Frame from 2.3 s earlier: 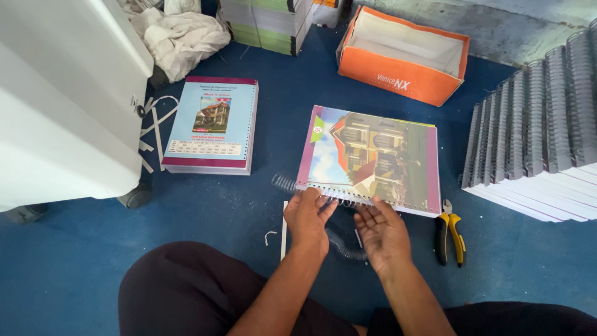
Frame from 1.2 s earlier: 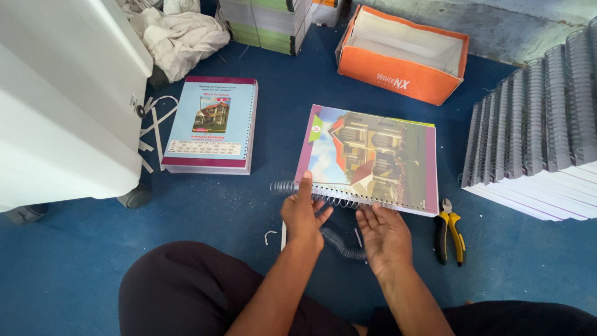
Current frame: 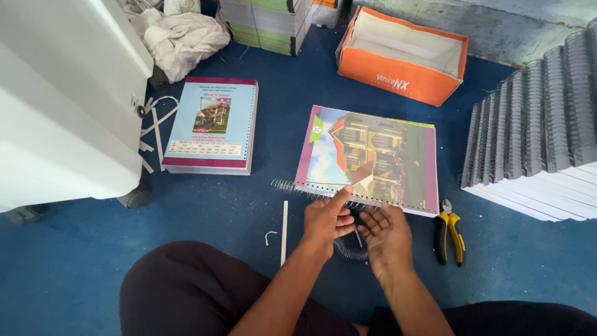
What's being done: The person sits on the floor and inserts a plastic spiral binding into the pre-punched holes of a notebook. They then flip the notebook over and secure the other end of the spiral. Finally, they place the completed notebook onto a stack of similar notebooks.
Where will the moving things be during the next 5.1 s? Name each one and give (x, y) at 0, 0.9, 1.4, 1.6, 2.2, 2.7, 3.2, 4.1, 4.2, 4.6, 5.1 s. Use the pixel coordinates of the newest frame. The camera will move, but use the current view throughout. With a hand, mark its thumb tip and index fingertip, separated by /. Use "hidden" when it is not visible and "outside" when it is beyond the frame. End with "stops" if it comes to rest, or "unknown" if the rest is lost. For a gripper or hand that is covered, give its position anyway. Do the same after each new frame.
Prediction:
left hand: (348, 190)/(343, 203) (334, 184)/(329, 196) (327, 184)/(319, 197) (327, 183)/(322, 195) (323, 183)/(320, 193) (321, 181)/(315, 196) (316, 180)/(310, 197) (315, 178)/(308, 191) (314, 176)/(315, 190) (309, 180)/(309, 191) (342, 196)/(338, 195)
right hand: (388, 202)/(377, 203) (399, 199)/(384, 208) (398, 202)/(384, 204) (399, 202)/(383, 206) (397, 201)/(384, 206) (376, 202)/(376, 199) (378, 200)/(372, 205) (374, 204)/(373, 204) (373, 204)/(373, 204) (378, 206)/(376, 202) (383, 200)/(381, 203)

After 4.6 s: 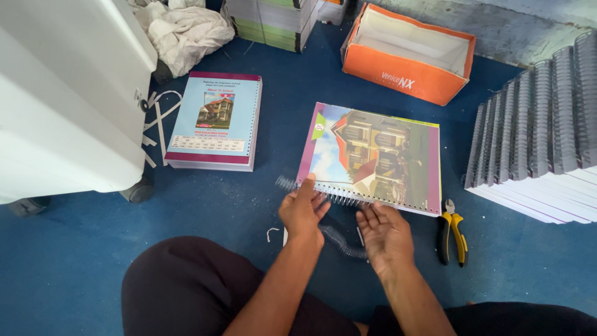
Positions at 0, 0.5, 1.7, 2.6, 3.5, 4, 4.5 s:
left hand: (310, 176)/(310, 188) (344, 193)/(339, 191) (314, 180)/(317, 182) (349, 190)/(340, 198) (311, 176)/(315, 187) (317, 181)/(311, 190) (317, 183)/(316, 186)
right hand: (379, 203)/(377, 199) (385, 197)/(383, 200) (380, 197)/(377, 198) (383, 199)/(378, 198) (410, 202)/(387, 203) stops

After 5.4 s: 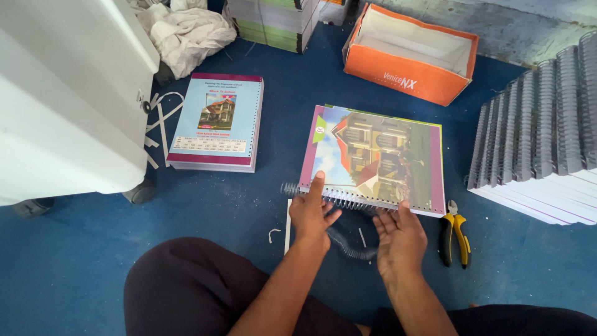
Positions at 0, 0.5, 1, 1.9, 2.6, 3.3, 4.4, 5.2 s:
left hand: (321, 175)/(319, 193) (342, 188)/(333, 198) (321, 186)/(320, 186) (351, 193)/(346, 194) (318, 182)/(316, 191) (321, 177)/(316, 193) (336, 187)/(335, 188) (334, 181)/(331, 184)
right hand: (406, 203)/(395, 199) (390, 201)/(386, 201) (391, 198)/(387, 201) (381, 194)/(376, 200) (396, 194)/(383, 200) (394, 198)/(389, 198) (421, 201)/(399, 203) (415, 196)/(397, 206)

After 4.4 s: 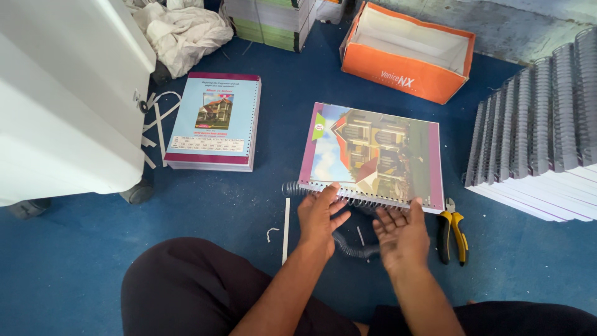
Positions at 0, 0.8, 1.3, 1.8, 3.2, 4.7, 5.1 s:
left hand: (334, 186)/(334, 188) (332, 181)/(330, 184) (329, 180)/(326, 194) (329, 189)/(329, 189) (313, 175)/(309, 191) (330, 183)/(324, 194) (314, 185)/(311, 185)
right hand: (419, 201)/(397, 202) (413, 196)/(395, 206) (408, 201)/(399, 201) (412, 199)/(394, 201) (383, 195)/(375, 196) (384, 199)/(379, 198) (384, 195)/(380, 200)

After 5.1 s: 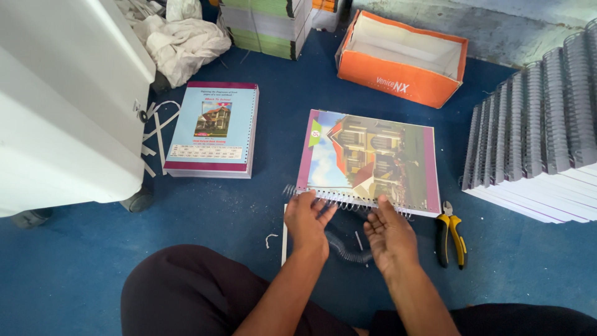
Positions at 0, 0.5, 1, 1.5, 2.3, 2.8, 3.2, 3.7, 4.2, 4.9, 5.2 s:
left hand: (312, 191)/(310, 190) (322, 191)/(318, 193) (317, 184)/(319, 198) (314, 183)/(310, 199) (302, 190)/(306, 189) (318, 193)/(318, 192) (322, 184)/(321, 195) (350, 195)/(345, 207) (327, 192)/(329, 193) (319, 189)/(322, 190) (324, 185)/(321, 200)
right hand: (381, 199)/(378, 204) (392, 196)/(385, 203) (403, 201)/(391, 204) (420, 211)/(393, 203) (416, 205)/(393, 212) (417, 204)/(393, 210) (371, 204)/(374, 203) (377, 204)/(372, 202) (395, 199)/(382, 204) (415, 203)/(390, 212) (382, 203)/(384, 201)

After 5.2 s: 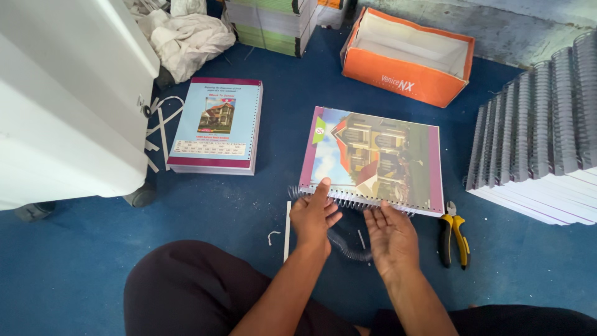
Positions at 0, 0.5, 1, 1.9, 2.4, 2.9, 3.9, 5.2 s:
left hand: (327, 182)/(323, 197) (320, 189)/(321, 189) (314, 184)/(318, 187) (312, 183)/(314, 190) (344, 193)/(344, 189) (340, 187)/(342, 196) (337, 192)/(335, 191) (333, 182)/(333, 186)

